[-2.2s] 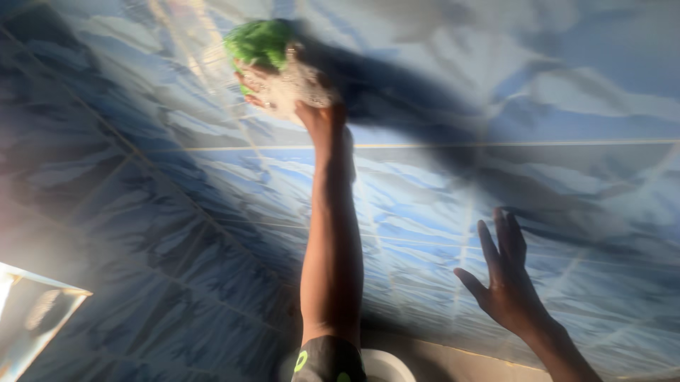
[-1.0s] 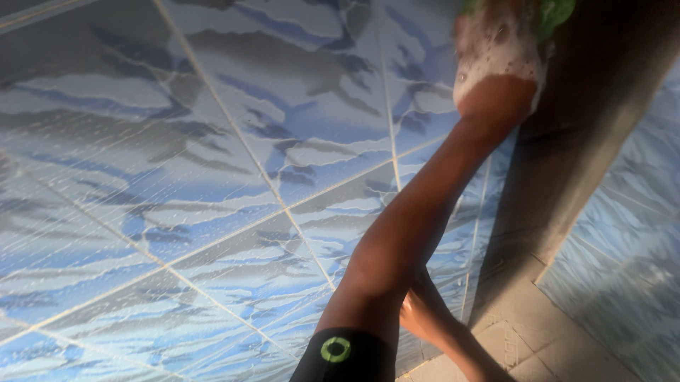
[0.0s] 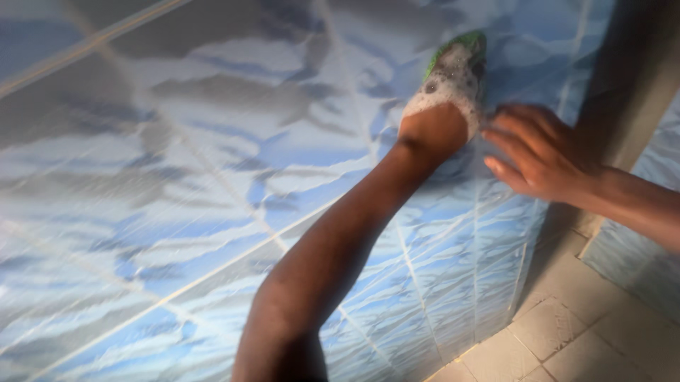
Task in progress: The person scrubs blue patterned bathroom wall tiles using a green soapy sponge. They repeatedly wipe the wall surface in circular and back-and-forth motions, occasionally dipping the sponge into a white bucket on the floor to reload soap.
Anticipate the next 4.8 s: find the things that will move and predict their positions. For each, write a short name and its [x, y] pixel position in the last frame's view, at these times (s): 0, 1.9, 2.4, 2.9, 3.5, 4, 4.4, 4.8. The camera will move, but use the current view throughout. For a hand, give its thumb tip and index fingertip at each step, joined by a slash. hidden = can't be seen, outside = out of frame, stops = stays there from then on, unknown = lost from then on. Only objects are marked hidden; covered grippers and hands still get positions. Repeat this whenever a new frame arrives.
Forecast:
green soapy mesh sponge: [455, 55] [13, 355] [223, 261] [357, 184] [456, 95] [493, 91] [437, 144] [372, 196]
left hand: [458, 120]/[460, 98] outside/[11, 358] [274, 245]/[206, 277] [403, 181]/[343, 190] [495, 109]/[460, 86] [519, 131]/[528, 94] [454, 182]/[471, 156] [387, 232]/[399, 205]
right hand: [487, 165]/[488, 137] [398, 198]/[387, 153] [382, 220]/[381, 169] [413, 195]/[408, 157] [495, 149]/[501, 110] [516, 155]/[522, 115] [464, 183]/[465, 146] [427, 216]/[421, 178]

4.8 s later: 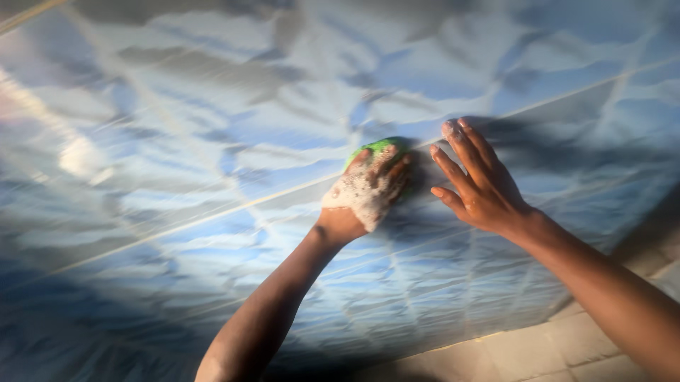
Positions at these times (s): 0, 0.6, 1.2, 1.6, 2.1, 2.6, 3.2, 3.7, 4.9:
green soapy mesh sponge: [379, 156] [230, 198] [180, 231] [233, 231] [337, 206] [457, 138] [550, 132] [455, 187] [220, 274]
left hand: [386, 196]/[407, 170] [261, 206]/[241, 186] [190, 231]/[161, 236] [236, 231]/[221, 234] [348, 213]/[324, 214] [458, 161]/[449, 144] [581, 182]/[593, 144] [457, 222]/[465, 206] [237, 272]/[221, 269]
right hand: [431, 189]/[433, 147] [407, 211]/[404, 171] [398, 222]/[387, 178] [404, 230]/[391, 185] [411, 232]/[402, 185] [464, 214]/[476, 168] [489, 209]/[511, 171] [466, 211]/[472, 171] [433, 224]/[423, 189]

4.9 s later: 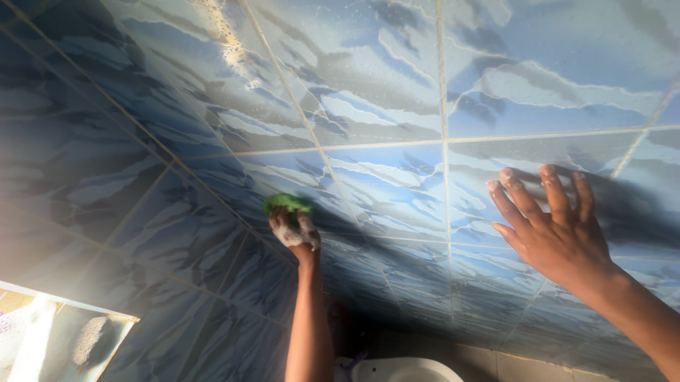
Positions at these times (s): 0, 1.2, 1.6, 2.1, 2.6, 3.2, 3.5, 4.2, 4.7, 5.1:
green soapy mesh sponge: [288, 207] [537, 237] [625, 218] outside [505, 226] [387, 218] [360, 220] [308, 184] [140, 42] [142, 30]
left hand: [301, 210]/[290, 204] [535, 254]/[535, 244] [633, 258]/[648, 226] outside [503, 252]/[515, 240] [400, 236]/[402, 229] [379, 223]/[369, 216] [300, 195]/[307, 180] [178, 48]/[131, 44] [192, 50]/[147, 39]
right hand: [496, 229]/[495, 189] [529, 262]/[546, 218] [567, 275]/[602, 236] [584, 265]/[634, 232] [530, 256]/[555, 217] [498, 261]/[501, 223] [495, 261]/[491, 221] [480, 264]/[479, 214] [480, 199]/[485, 139] [503, 189]/[512, 134]

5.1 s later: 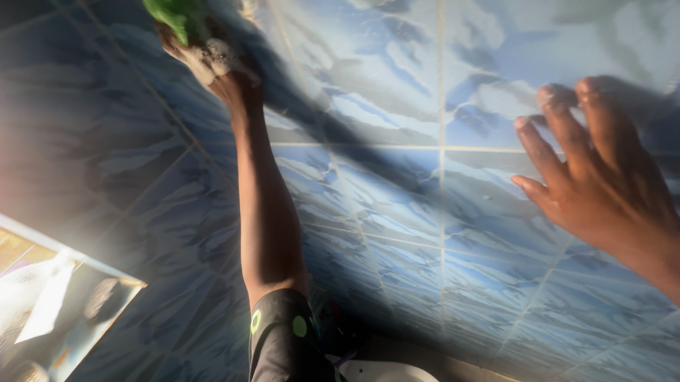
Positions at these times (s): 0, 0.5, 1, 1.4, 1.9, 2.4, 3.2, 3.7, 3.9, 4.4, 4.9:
green soapy mesh sponge: [181, 17] outside outside outside hidden hidden [482, 33] [254, 59] [256, 80] [375, 78] [599, 9]
left hand: [223, 39]/[184, 25] outside outside outside outside outside [487, 85]/[512, 34] [280, 68]/[245, 35] [287, 106]/[236, 75] [433, 90]/[372, 80] outside/[568, 5]
right hand: [515, 180]/[525, 121] [482, 185]/[487, 129] [517, 180]/[546, 128] [559, 205]/[586, 144] [606, 256]/[655, 213] [601, 213]/[637, 169] [582, 197]/[618, 134] [573, 195]/[596, 137] [568, 199]/[588, 136] [569, 206]/[593, 142] [587, 186]/[617, 134]

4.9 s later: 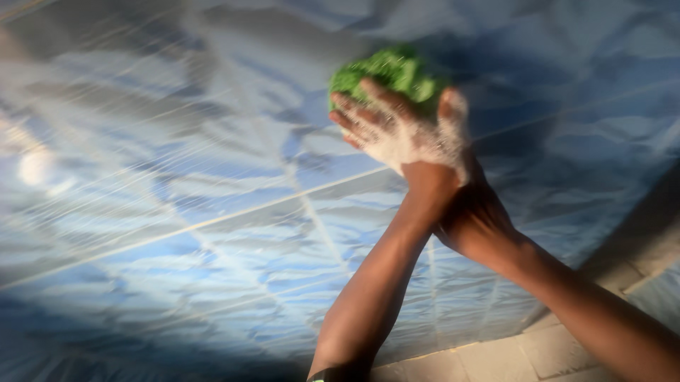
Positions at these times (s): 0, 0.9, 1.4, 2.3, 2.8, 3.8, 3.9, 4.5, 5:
green soapy mesh sponge: [385, 85] outside [525, 76] [243, 181] [133, 222] [432, 142] [455, 130] [605, 53] [575, 99]
left hand: [452, 99]/[365, 82] outside [544, 111]/[573, 76] [267, 207]/[261, 167] [175, 230]/[109, 223] [489, 147]/[423, 125] [515, 142]/[453, 113] [597, 100]/[641, 37] [571, 141]/[597, 107]
right hand: [421, 202]/[424, 162] [489, 230]/[496, 185] [478, 216]/[490, 170] [461, 217]/[461, 170] [450, 225]/[446, 176] [496, 213]/[502, 176] [509, 211]/[521, 169] [557, 213]/[593, 170] [541, 210]/[568, 169]

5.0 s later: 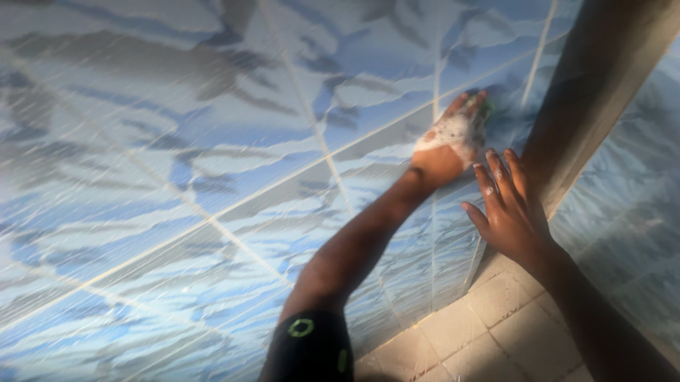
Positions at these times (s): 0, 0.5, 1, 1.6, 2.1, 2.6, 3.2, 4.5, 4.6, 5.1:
green soapy mesh sponge: [473, 110] [407, 160] [274, 223] [90, 318] [290, 243] [390, 192] [452, 136] [363, 244] [357, 248] [267, 303]
left hand: [475, 145]/[489, 116] [406, 188]/[433, 163] [278, 237]/[298, 208] [116, 329]/[61, 332] [328, 244]/[273, 264] [425, 185]/[373, 189] [478, 154]/[465, 121] [348, 261]/[365, 239] [349, 274]/[365, 251] [267, 322]/[262, 302]
right hand: [464, 205]/[479, 168] [433, 208]/[438, 171] [409, 217]/[406, 179] [401, 235]/[390, 198] [412, 235]/[402, 207] [442, 213]/[441, 189] [471, 231]/[477, 206] [432, 257]/[425, 212] [429, 258]/[423, 213] [422, 271]/[410, 228]

